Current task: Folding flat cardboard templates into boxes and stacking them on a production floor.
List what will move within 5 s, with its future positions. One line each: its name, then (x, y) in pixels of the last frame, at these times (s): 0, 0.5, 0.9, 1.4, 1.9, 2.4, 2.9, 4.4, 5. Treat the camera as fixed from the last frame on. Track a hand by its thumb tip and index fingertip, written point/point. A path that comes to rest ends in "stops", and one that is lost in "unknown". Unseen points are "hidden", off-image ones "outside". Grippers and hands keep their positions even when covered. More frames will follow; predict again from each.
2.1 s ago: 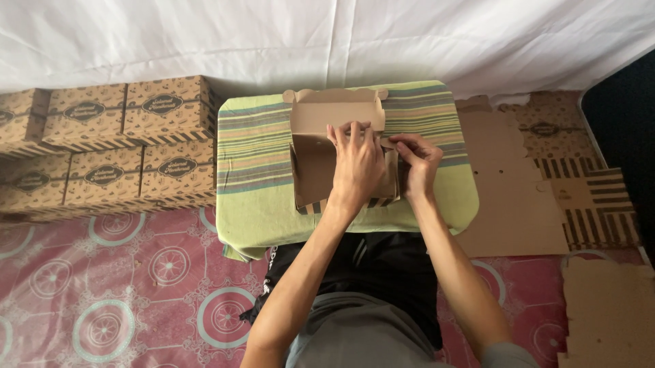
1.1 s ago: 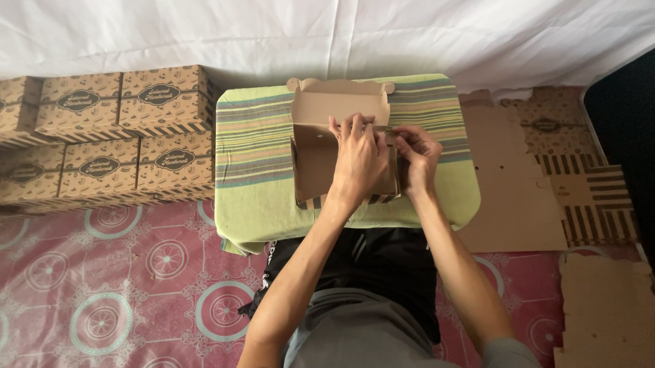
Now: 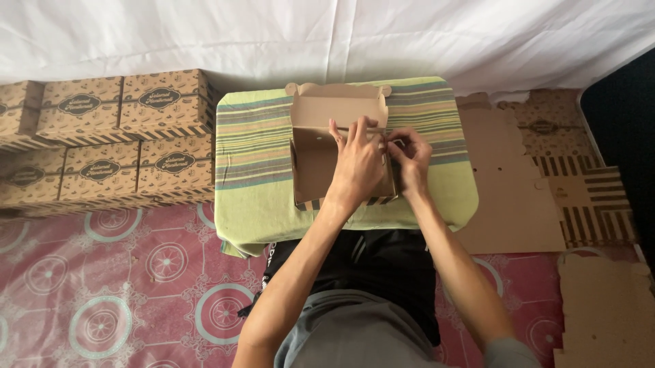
brown printed cardboard box with striped sides: (342, 147) (343, 147) (339, 150) (343, 149) (346, 134) (347, 142) stops
left hand: (382, 154)/(379, 146) (381, 185)/(383, 152) (376, 191)/(378, 151) (295, 143)/(277, 116) (304, 135)/(302, 126) (293, 138)/(298, 127) (291, 143)/(293, 135) (298, 145)/(293, 138) (298, 148)/(294, 139)
right hand: (385, 145)/(387, 139) (389, 140)/(395, 110) (384, 144)/(380, 111) (380, 148)/(372, 128) (374, 141)/(372, 112) (319, 172)/(303, 133) (316, 168)/(297, 135) (318, 164)/(296, 128) (316, 164)/(295, 130)

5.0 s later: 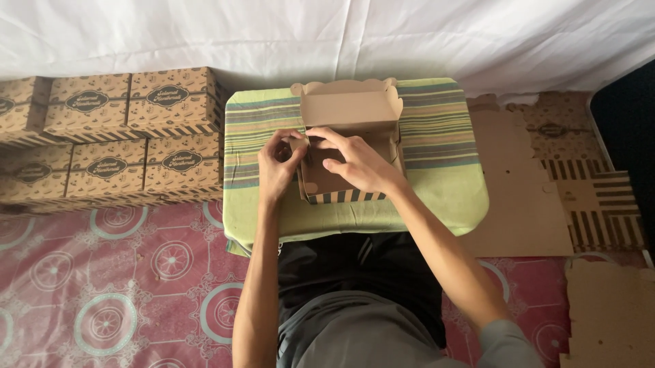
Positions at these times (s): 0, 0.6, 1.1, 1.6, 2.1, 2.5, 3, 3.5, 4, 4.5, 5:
brown printed cardboard box with striped sides: (352, 143) (351, 143) (350, 144) (350, 144) (348, 145) (347, 145) (344, 148) (346, 148) (322, 129) (324, 105) (337, 102)
left hand: (306, 147)/(302, 138) (308, 147)/(301, 137) (306, 145)/(300, 137) (306, 152)/(302, 139) (309, 154)/(304, 134) (305, 158)/(304, 138) (310, 148)/(302, 138) (301, 154)/(300, 141) (282, 145)/(284, 155) (295, 157)/(292, 161) (335, 168)/(327, 169)
right hand: (325, 164)/(304, 129) (326, 168)/(304, 135) (325, 171)/(302, 140) (324, 168)/(301, 140) (325, 149)/(316, 147) (309, 141)/(321, 159) (333, 137)/(337, 149) (386, 140)/(398, 155) (412, 120)/(386, 130) (348, 195)/(365, 150) (371, 167)/(401, 138)

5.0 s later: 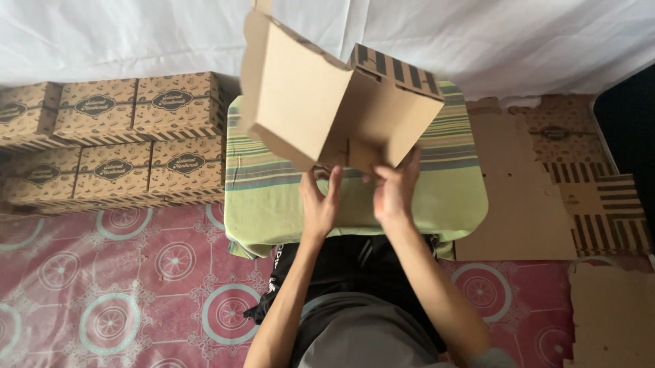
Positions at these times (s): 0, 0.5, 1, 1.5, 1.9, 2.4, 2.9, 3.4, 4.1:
brown printed cardboard box with striped sides: (340, 102) (353, 151) (353, 142) (357, 149) (357, 149) (359, 145) (360, 140) (356, 138) (359, 142)
left hand: (338, 168)/(330, 169) (325, 130)/(290, 90) (293, 120)/(292, 72) (307, 158)/(285, 136) (309, 200)/(307, 194) (326, 204)/(326, 200) (329, 196)/(334, 162) (335, 192)/(327, 156) (317, 220)/(320, 191)
right hand: (374, 167)/(404, 138) (418, 129)/(410, 103) (409, 99)/(389, 71) (403, 141)/(421, 102) (409, 206)/(405, 183) (393, 206)/(383, 193) (398, 207)/(386, 175) (396, 201)/(382, 157) (404, 217)/(397, 189)

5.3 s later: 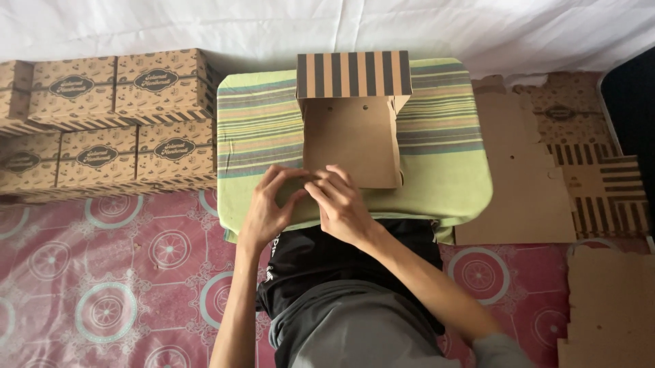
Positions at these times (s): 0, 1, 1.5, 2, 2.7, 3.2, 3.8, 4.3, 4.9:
left hand: (308, 192)/(310, 174) (297, 186)/(304, 162) (302, 182)/(301, 161) (310, 183)/(305, 159) (310, 183)/(301, 156) (305, 187)/(303, 158) (304, 189)/(312, 158) (330, 186)/(329, 155) (401, 184)/(397, 179)
right hand: (317, 190)/(303, 186) (312, 188)/(305, 179) (308, 191)/(306, 181) (313, 189)/(308, 182) (314, 185)/(312, 187) (309, 190)/(312, 191) (377, 168)/(378, 163) (393, 187)/(394, 169) (408, 178)/(401, 166)

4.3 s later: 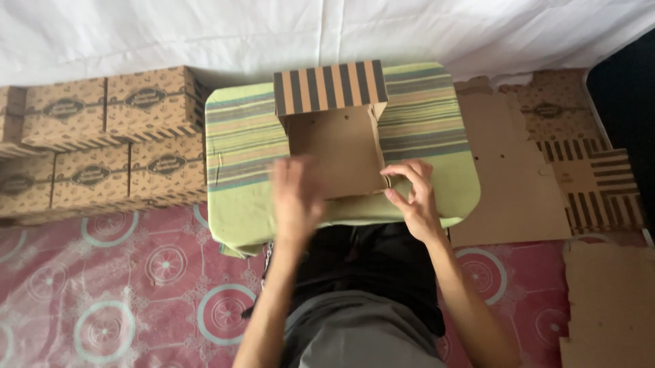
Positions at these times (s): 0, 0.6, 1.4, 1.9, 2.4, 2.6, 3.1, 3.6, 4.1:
left hand: (318, 193)/(315, 162) (387, 187)/(383, 183) (383, 194)/(385, 186) (376, 189)/(374, 172) (374, 187)/(367, 150) (376, 188)/(368, 149) (377, 184)/(370, 152) stops
right hand: (380, 190)/(380, 173) (395, 180)/(387, 170) (387, 187)/(383, 180) (383, 193)/(380, 184) stops

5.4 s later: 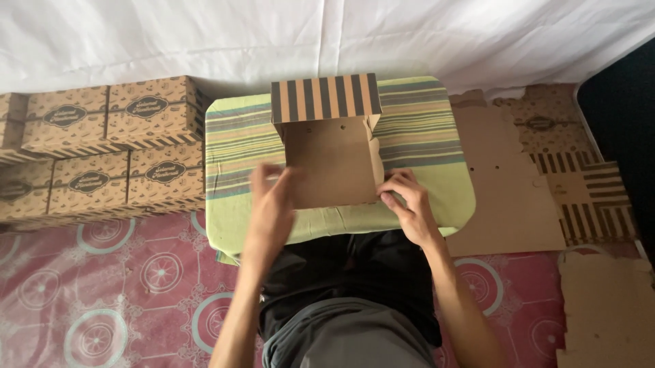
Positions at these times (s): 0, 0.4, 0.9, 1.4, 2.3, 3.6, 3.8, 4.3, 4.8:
brown printed cardboard box with striped sides: (329, 141) (330, 142) (339, 136) (364, 138) (352, 110) (331, 141) (332, 143) (333, 140) (338, 141)
left hand: (287, 203)/(302, 170) (287, 214)/(296, 204) (326, 211)/(332, 213) (312, 195)/(316, 174) (286, 178)/(255, 145) (292, 180)/(272, 153) (290, 184)/(292, 164) (284, 191)/(292, 164) (310, 145)/(311, 111)
right hand: (379, 192)/(375, 197) (382, 190)/(375, 199) (402, 192)/(429, 169) (403, 192)/(423, 191) (415, 83)/(419, 51) (379, 168)/(379, 151) (377, 173)/(375, 159) (375, 169)/(376, 163) (358, 138)/(372, 92)

